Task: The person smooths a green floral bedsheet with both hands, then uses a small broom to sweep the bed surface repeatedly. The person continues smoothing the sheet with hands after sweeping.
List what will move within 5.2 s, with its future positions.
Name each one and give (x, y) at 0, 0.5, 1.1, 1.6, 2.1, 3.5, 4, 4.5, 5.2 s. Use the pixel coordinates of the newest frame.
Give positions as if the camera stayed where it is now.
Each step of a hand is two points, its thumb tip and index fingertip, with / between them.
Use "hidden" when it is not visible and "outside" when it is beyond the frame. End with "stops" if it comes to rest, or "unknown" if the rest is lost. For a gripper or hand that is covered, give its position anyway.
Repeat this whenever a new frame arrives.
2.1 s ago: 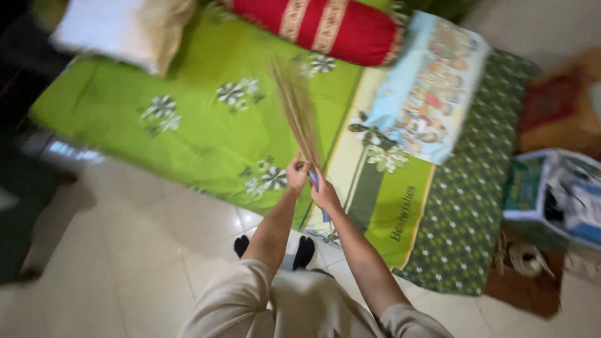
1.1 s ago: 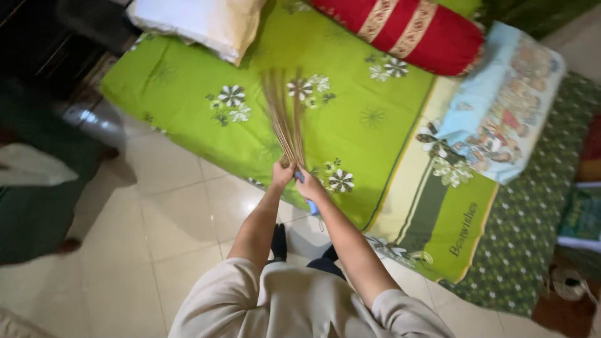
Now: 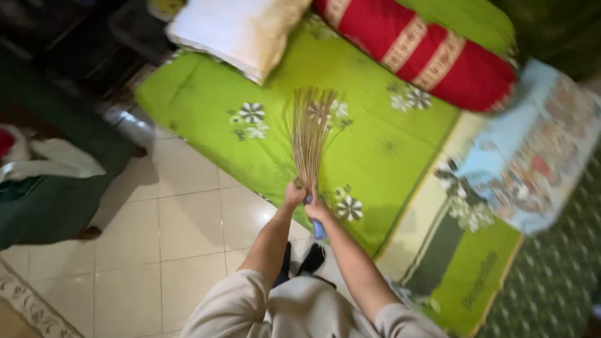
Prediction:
stick broom with blue handle: (308, 158) (321, 147) (226, 146) (226, 132) (181, 135) (341, 188) (393, 234) (384, 220) (425, 269)
left hand: (309, 182)/(308, 182) (326, 173)/(319, 156) (233, 164)/(235, 161) (241, 153)/(240, 148) (197, 151)/(194, 151) (334, 189)/(340, 195) (394, 268)/(399, 258) (380, 241)/(374, 216) (410, 287)/(413, 265)
right hand: (303, 208)/(311, 182) (316, 189)/(324, 167) (217, 187)/(222, 162) (226, 166)/(228, 147) (192, 160)/(190, 145) (329, 224)/(343, 213) (383, 281)/(380, 280) (376, 268)/(388, 250) (405, 308)/(417, 300)

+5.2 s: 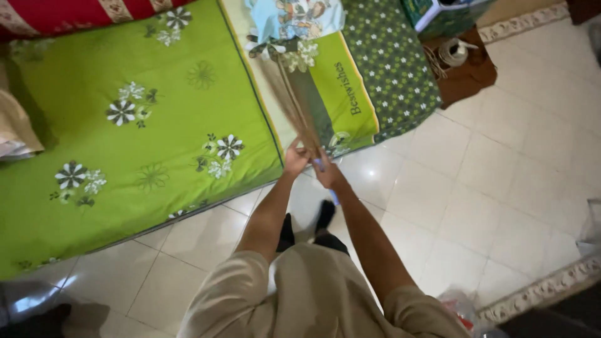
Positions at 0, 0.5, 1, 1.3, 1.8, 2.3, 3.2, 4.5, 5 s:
stick broom with blue handle: (302, 125) (292, 121) (378, 107) (358, 109) (400, 103) (341, 102) (241, 139) (206, 142) (133, 194)
left hand: (313, 147)/(302, 132) (311, 142)/(298, 133) (374, 124)/(373, 122) (375, 131)/(354, 121) (406, 130)/(400, 128) (353, 135)/(341, 120) (260, 153)/(238, 142) (235, 153)/(217, 149) (174, 196)/(152, 194)
right hand: (312, 161)/(316, 148) (316, 154)/(316, 141) (396, 139)/(397, 131) (400, 139)/(392, 123) (415, 136)/(417, 125) (361, 146)/(363, 131) (258, 172)/(256, 154) (226, 175)/(224, 154) (164, 223)/(160, 201)

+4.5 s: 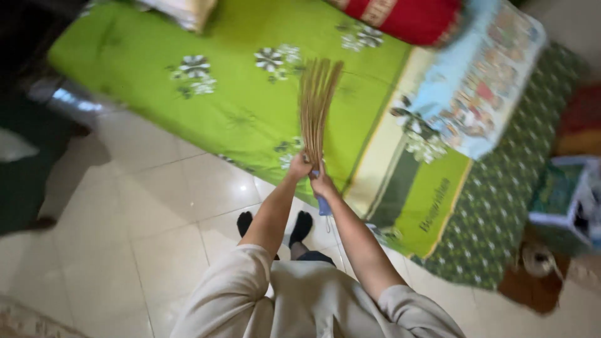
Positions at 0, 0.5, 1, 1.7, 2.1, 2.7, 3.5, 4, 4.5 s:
stick broom with blue handle: (313, 133) (235, 120) (283, 118) (203, 108) (249, 105) (142, 109) (105, 96) (123, 79) (129, 91)
left hand: (319, 159)/(310, 142) (254, 146)/(241, 129) (288, 143)/(283, 125) (221, 127)/(209, 118) (259, 132)/(253, 113) (162, 131)/(152, 118) (136, 123)/(132, 113) (148, 110)/(132, 96) (161, 116)/(143, 106)
right hand: (305, 173)/(317, 156) (236, 163)/(248, 144) (265, 153)/(282, 142) (218, 148)/(223, 126) (244, 142)/(256, 129) (147, 149)/(159, 130) (88, 136)/(108, 119) (143, 124)/(143, 102) (146, 124)/(144, 102)

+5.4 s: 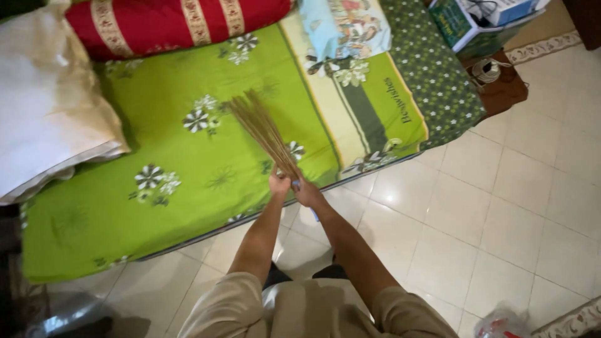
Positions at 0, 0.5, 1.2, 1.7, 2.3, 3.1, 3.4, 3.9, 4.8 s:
stick broom with blue handle: (278, 150) (341, 137) (384, 134) (390, 129) (440, 113) (466, 115) (451, 107) (390, 117) (342, 149)
left hand: (290, 167)/(276, 155) (355, 159)/(345, 149) (388, 159)/(382, 155) (397, 154)/(388, 146) (440, 132)/(430, 131) (455, 145)/(453, 144) (449, 129)/(439, 121) (395, 139)/(389, 138) (351, 167)/(341, 159)
right hand: (293, 185)/(295, 169) (361, 171)/(363, 158) (402, 162)/(405, 153) (409, 163)/(411, 151) (455, 142)/(455, 132) (471, 139)/(473, 137) (457, 134)/(460, 128) (398, 148)/(396, 138) (348, 180)/(351, 171)

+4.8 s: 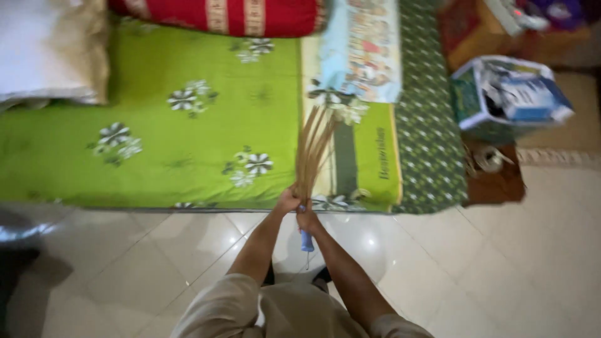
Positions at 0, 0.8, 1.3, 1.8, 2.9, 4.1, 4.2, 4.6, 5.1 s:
stick broom with blue handle: (306, 174) (296, 141) (234, 156) (266, 129) (126, 165) (72, 168) (74, 160) (86, 167) (33, 205)
left hand: (307, 194)/(303, 183) (300, 163)/(295, 150) (247, 179)/(238, 169) (276, 154)/(262, 138) (160, 180)/(157, 173) (115, 176)/(95, 176) (116, 171)/(94, 172) (122, 179)/(108, 176) (67, 212)/(47, 213)
right hand: (297, 206)/(306, 198) (287, 172)/(299, 160) (236, 188)/(242, 171) (272, 163)/(278, 145) (139, 201)/(143, 182) (98, 189)/(85, 169) (103, 181)/(89, 160) (106, 194)/(106, 176) (53, 229)/(48, 206)

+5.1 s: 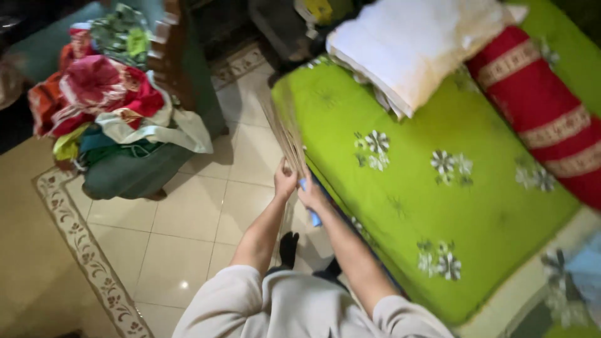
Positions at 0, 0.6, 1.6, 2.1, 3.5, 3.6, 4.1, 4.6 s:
stick broom with blue handle: (294, 153) (383, 197) (482, 301) (460, 276) (505, 331) outside outside outside
left hand: (298, 170)/(285, 156) (385, 223)/(383, 211) (453, 313)/(459, 295) (437, 297)/(443, 276) outside/(483, 337) outside outside outside
right hand: (298, 190)/(306, 169) (379, 238)/(388, 224) (472, 337)/(476, 332) (444, 321)/(458, 310) outside outside outside outside

